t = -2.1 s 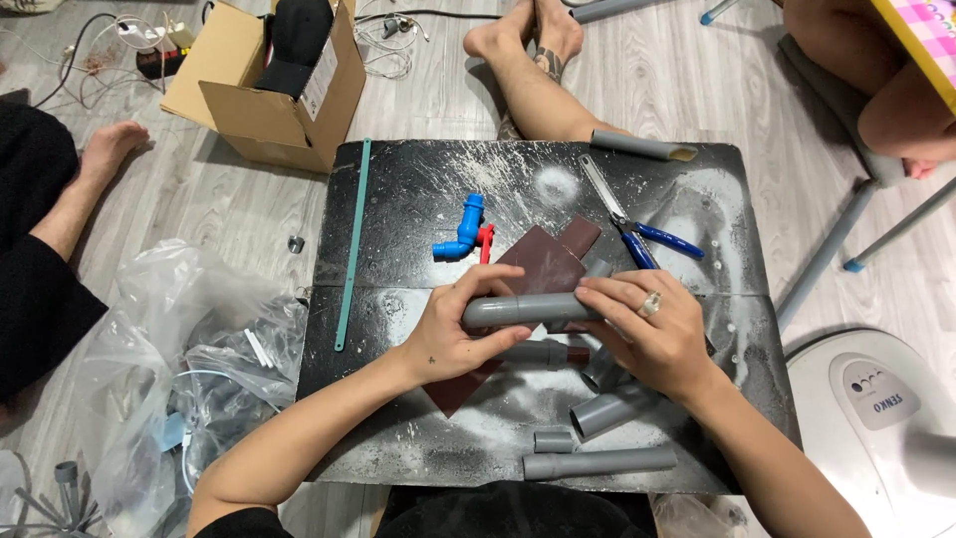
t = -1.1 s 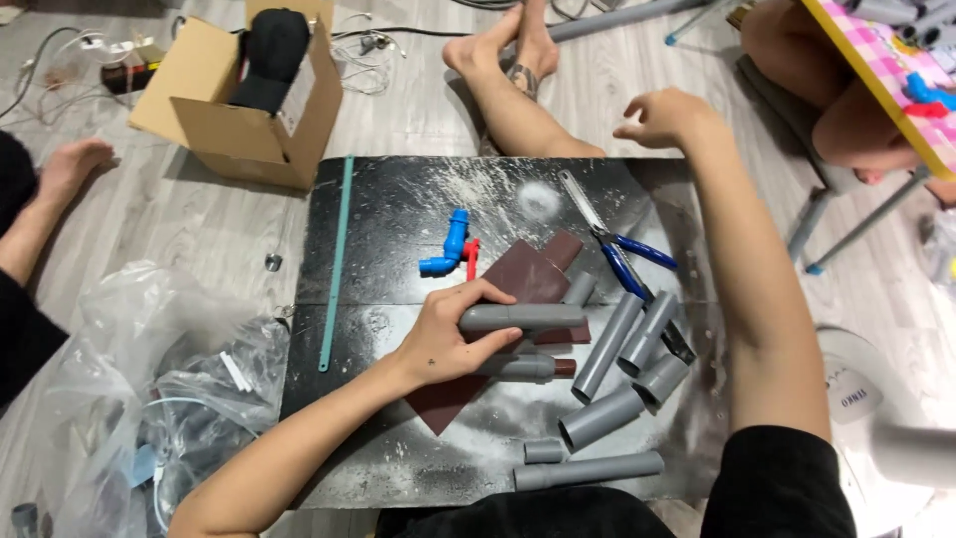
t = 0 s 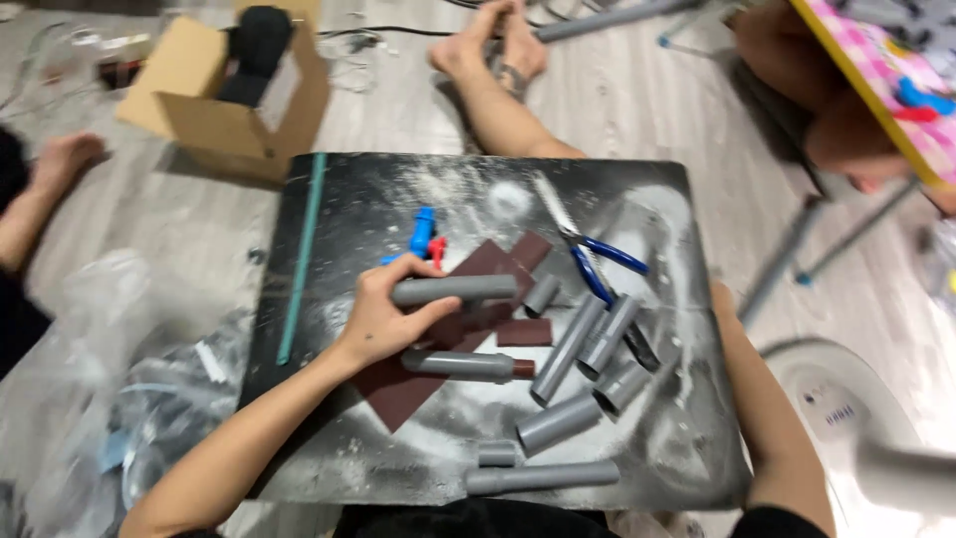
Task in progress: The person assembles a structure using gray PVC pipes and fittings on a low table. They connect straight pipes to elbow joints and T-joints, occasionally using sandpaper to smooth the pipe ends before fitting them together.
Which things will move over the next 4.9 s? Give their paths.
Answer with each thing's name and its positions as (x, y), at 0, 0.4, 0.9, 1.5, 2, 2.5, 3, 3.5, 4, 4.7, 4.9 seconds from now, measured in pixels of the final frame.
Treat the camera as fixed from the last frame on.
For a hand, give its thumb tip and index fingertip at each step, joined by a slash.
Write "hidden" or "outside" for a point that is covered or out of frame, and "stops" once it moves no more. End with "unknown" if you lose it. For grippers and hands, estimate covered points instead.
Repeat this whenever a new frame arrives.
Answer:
gray PVC pipe with elbow fitting: (454, 288) (441, 302) (450, 314) (454, 324) (458, 322) (463, 321) (485, 341) (478, 259) (510, 296) (514, 330) (513, 335)
gray PVC pipe with angled cut tip: hidden (778, 197) (531, 312) (529, 323) (539, 324) (533, 326) (561, 288) (457, 124) (401, 194) (482, 223) (492, 221)
left hand: (458, 306)/(445, 281) (437, 323)/(424, 301) (443, 338)/(437, 292) (447, 342)/(443, 312) (455, 343)/(452, 311) (465, 343)/(457, 313) (480, 365)/(477, 330) (478, 272)/(471, 264) (536, 265)/(509, 272) (554, 298)/(522, 323) (557, 313)/(525, 326)
right hand: (695, 296)/(702, 277) (770, 209)/(782, 198) (574, 321)/(548, 277) (560, 316)/(529, 301) (543, 320)/(529, 309) (541, 326)/(527, 308) (561, 304)/(552, 288) (482, 330)/(483, 285) (498, 345)/(508, 356) (466, 383)/(489, 401) (460, 388)/(492, 410)

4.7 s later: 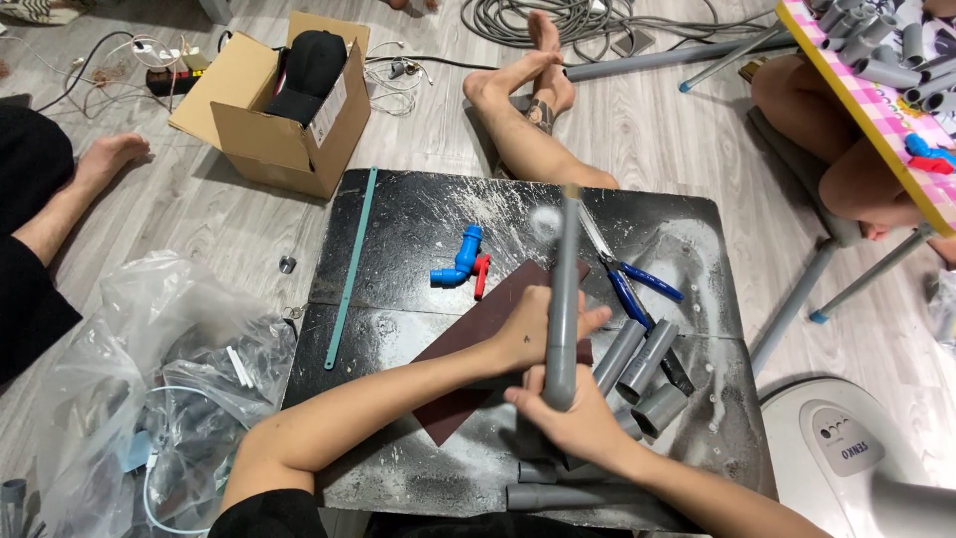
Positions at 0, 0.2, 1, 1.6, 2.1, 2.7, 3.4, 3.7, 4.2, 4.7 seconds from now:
gray PVC pipe with elbow fitting: (562, 347) (561, 351) (525, 326) (482, 338) (466, 354) (453, 366) (447, 369) (450, 375) (434, 323) (452, 291)
gray PVC pipe with angled cut tip: (569, 239) (579, 238) (539, 203) (601, 289) (596, 349) (599, 351) (602, 346) (604, 357) (610, 322) (581, 329)
left hand: (603, 317)/(569, 340) (607, 331)/(573, 343) (528, 226)/(571, 232) (541, 304)/(533, 309) (545, 336)/(538, 339) (548, 351)/(544, 357) (542, 351)/(549, 359) (548, 357)/(539, 363) (532, 274)/(548, 302) (489, 200)/(519, 236)
right hand: (512, 397)/(535, 415) (505, 402)/(536, 424) (516, 405)/(523, 372) (579, 304)/(565, 281) (556, 340)/(547, 316) (553, 359)/(550, 330) (558, 362)/(553, 330) (551, 366)/(555, 351) (583, 330)/(594, 312) (572, 341)/(558, 311)

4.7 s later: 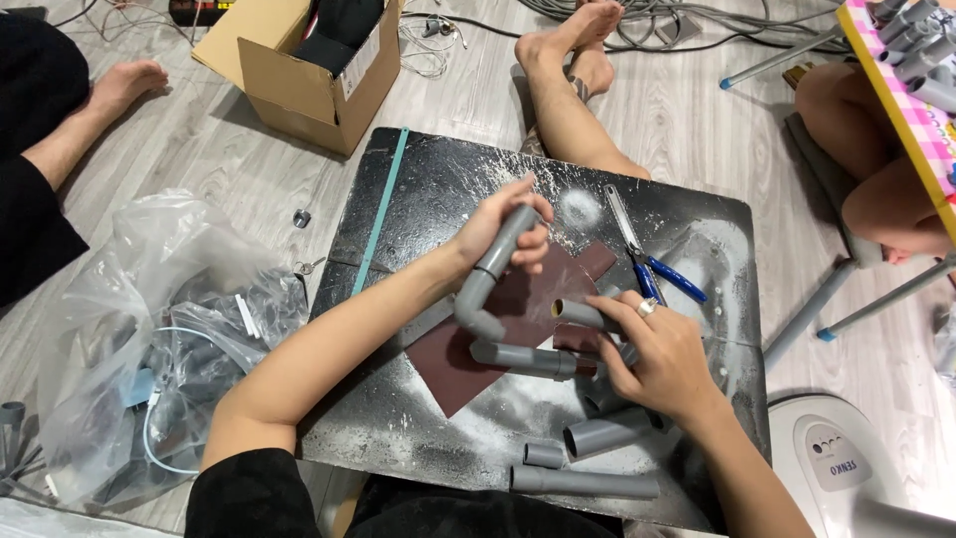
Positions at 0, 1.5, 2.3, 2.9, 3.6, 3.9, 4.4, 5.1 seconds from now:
gray PVC pipe with elbow fitting: (491, 267) (580, 334) stops
gray PVC pipe with angled cut tip: (609, 321) (613, 341) (634, 294) (643, 317) (636, 290) (645, 355) (674, 376) (651, 360)
gray PVC T-joint: hidden (548, 215) (560, 254) (562, 297) (541, 274) (569, 347) (579, 370) (574, 351)
left hand: (525, 176)/(550, 217) (546, 227)/(529, 190) (586, 274)/(593, 251) (600, 316)/(599, 313) (583, 260)/(588, 261) (620, 353)/(606, 348) (626, 359)/(615, 360) (607, 352)/(600, 354)
right hand: (598, 333)/(588, 300) (572, 355)/(587, 315) (625, 306)/(621, 278) (617, 315)/(618, 291) (641, 290)/(651, 261) (607, 345)/(610, 326) (608, 352)/(629, 368) (619, 328)/(634, 352)

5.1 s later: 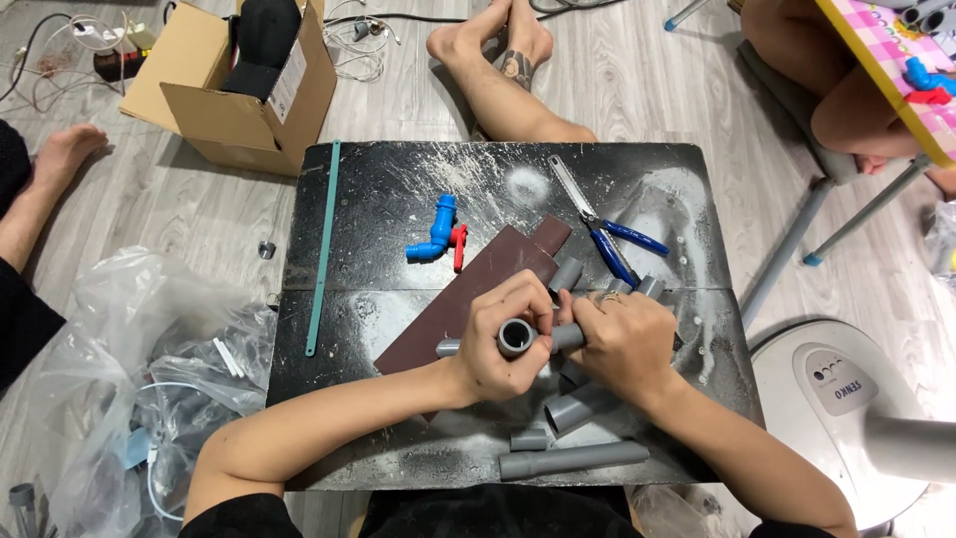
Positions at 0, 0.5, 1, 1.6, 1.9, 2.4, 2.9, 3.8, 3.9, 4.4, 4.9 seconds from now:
gray PVC pipe with angled cut tip: (609, 329) (607, 316) (588, 170) (567, 204) (565, 212) (535, 225) (583, 205) (482, 380) (483, 384) (483, 381) (570, 224)
gray PVC T-joint: (518, 338) (520, 322) (564, 276) (561, 301) (560, 318) (601, 314) (613, 302) (587, 422) (590, 424) (598, 419) (607, 308)
left hand: (551, 333)/(543, 337) (551, 319)/(545, 315) (556, 289)/(549, 265) (563, 316)/(537, 310) (560, 320)/(561, 319) (575, 357)/(591, 336) (521, 330)/(527, 310) (413, 352)/(488, 324) (415, 363)/(495, 342) (399, 358)/(492, 358) (442, 262)/(441, 253)
right hand: (572, 303)/(593, 324) (588, 284)/(594, 307) (601, 285)/(589, 248) (548, 307)/(535, 273) (566, 318)/(533, 272) (570, 302)/(553, 301) (581, 292)/(589, 302) (549, 430)/(592, 430) (548, 434)/(592, 435) (561, 434)/(599, 435) (578, 296)/(602, 315)

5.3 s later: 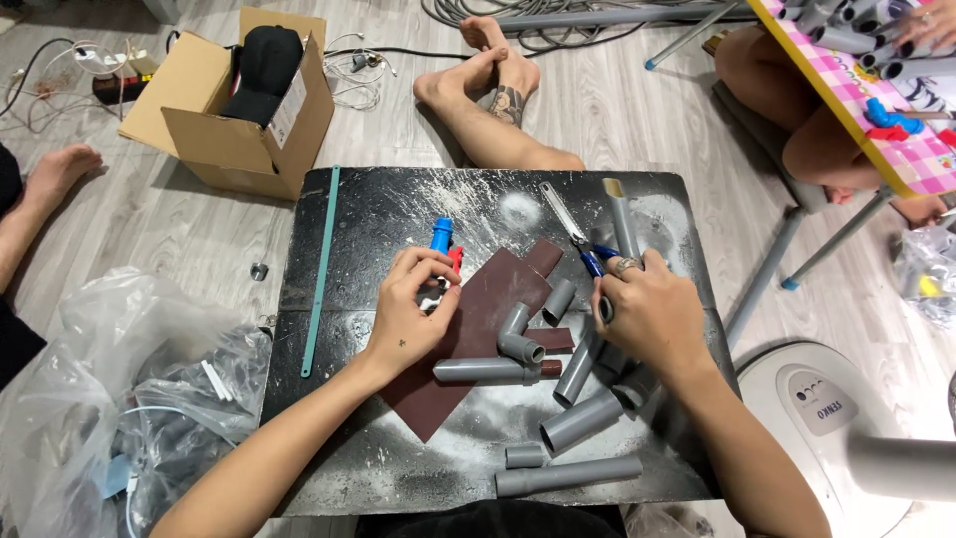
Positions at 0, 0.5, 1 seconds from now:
gray PVC pipe with angled cut tip: (621, 220) (672, 246) (682, 218)
gray PVC T-joint: (620, 296) (643, 302) (654, 275)
right hand: (602, 283)/(615, 298) (635, 289)/(651, 300) (633, 256)/(648, 260)

